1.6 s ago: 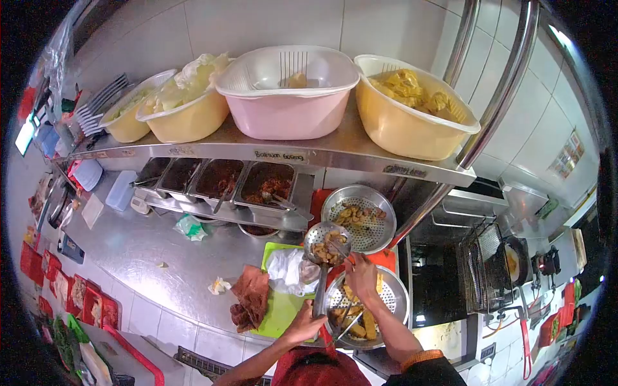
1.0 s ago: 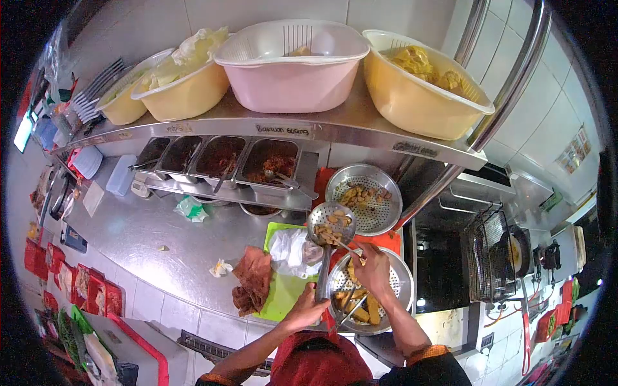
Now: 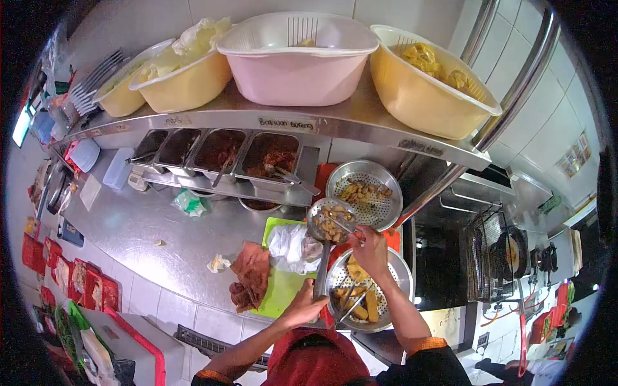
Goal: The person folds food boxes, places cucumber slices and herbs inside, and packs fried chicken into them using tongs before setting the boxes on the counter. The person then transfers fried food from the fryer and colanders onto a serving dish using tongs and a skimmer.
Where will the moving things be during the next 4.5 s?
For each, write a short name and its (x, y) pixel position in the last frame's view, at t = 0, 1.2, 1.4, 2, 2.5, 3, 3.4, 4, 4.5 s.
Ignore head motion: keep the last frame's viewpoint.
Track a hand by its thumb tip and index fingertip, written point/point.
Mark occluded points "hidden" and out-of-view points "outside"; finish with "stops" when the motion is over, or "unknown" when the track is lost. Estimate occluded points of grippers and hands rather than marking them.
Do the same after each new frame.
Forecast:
long-handled metal skimmer: (330, 230) (330, 229) (330, 228) (330, 229) (329, 229) (330, 229) (329, 237) (339, 250) (334, 246)
metal tongs: (343, 227) (338, 237) (335, 241) (338, 227) (360, 244) (375, 214) (376, 205) (374, 210) (364, 245)
left hand: (327, 298)/(316, 282) (327, 298)/(316, 284) (326, 297)/(315, 283) (327, 296)/(317, 282) (326, 297)/(316, 283) (326, 298)/(316, 285) (312, 315)/(308, 301) (315, 322)/(311, 304) (313, 317)/(308, 301)
right hand: (352, 236)/(356, 227) (348, 246)/(354, 239) (344, 248)/(348, 240) (350, 237)/(354, 231) (366, 249)/(371, 241) (383, 223)/(389, 219) (378, 213)/(384, 210) (384, 212)/(383, 210) (381, 253)/(381, 245)

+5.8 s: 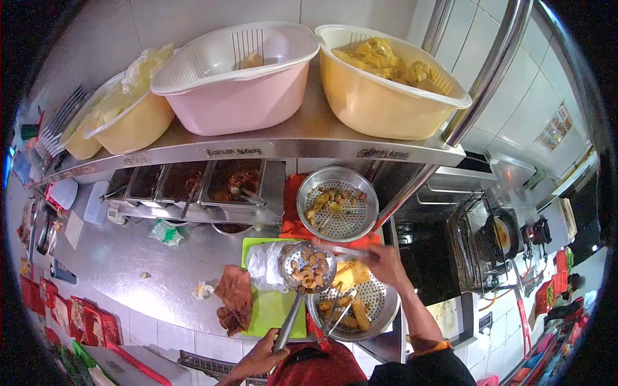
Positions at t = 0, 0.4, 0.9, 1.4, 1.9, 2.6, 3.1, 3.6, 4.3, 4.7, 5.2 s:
metal tongs: (344, 251) (349, 219) (348, 222) (343, 222) (349, 233) (351, 240) (332, 223) (350, 214) (347, 255) (353, 207) (357, 207)
right hand: (361, 254)/(361, 245) (353, 226)/(357, 217) (355, 228)/(359, 221) (356, 227)/(357, 220) (360, 238)/(360, 233) (367, 244)/(366, 238) (342, 232)/(344, 225) (360, 222)/(363, 212) (366, 257)/(365, 246) (359, 216)/(361, 208) (364, 214)/(366, 209)

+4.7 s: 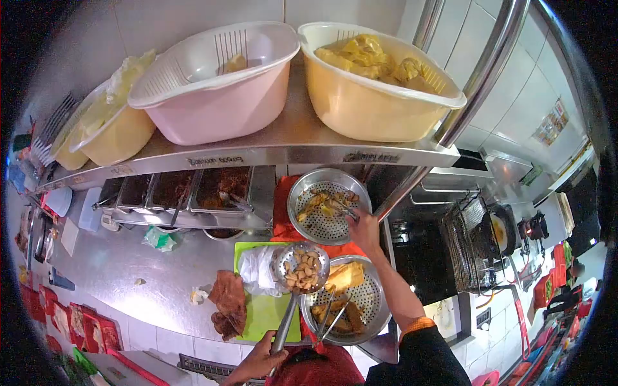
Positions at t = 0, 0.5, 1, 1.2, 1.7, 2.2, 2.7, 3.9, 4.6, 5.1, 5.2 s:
metal tongs: (345, 209) (349, 210) (343, 208) (348, 200) (327, 194) (344, 204) (356, 207) (354, 207) (360, 232) (357, 216) (354, 210)
right hand: (351, 219)/(353, 211) (356, 216)/(358, 211) (350, 213)/(353, 208) (353, 210)/(355, 203) (335, 199)/(340, 194) (355, 212)/(357, 206) (359, 216)/(364, 211) (353, 215)/(360, 219) (367, 244)/(370, 239) (364, 233)/(369, 227) (361, 219)/(365, 216)

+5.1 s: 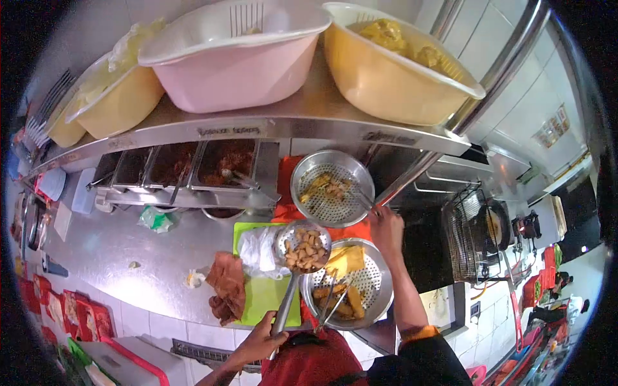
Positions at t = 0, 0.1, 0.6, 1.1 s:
long-handled metal skimmer: (301, 256) (301, 257) (300, 256) (323, 263)
metal tongs: (364, 199) (360, 193) (352, 196) (390, 279)
right hand: (370, 216)/(375, 210) (367, 202)/(370, 199) (364, 209)/(365, 203) (398, 296)/(403, 288)

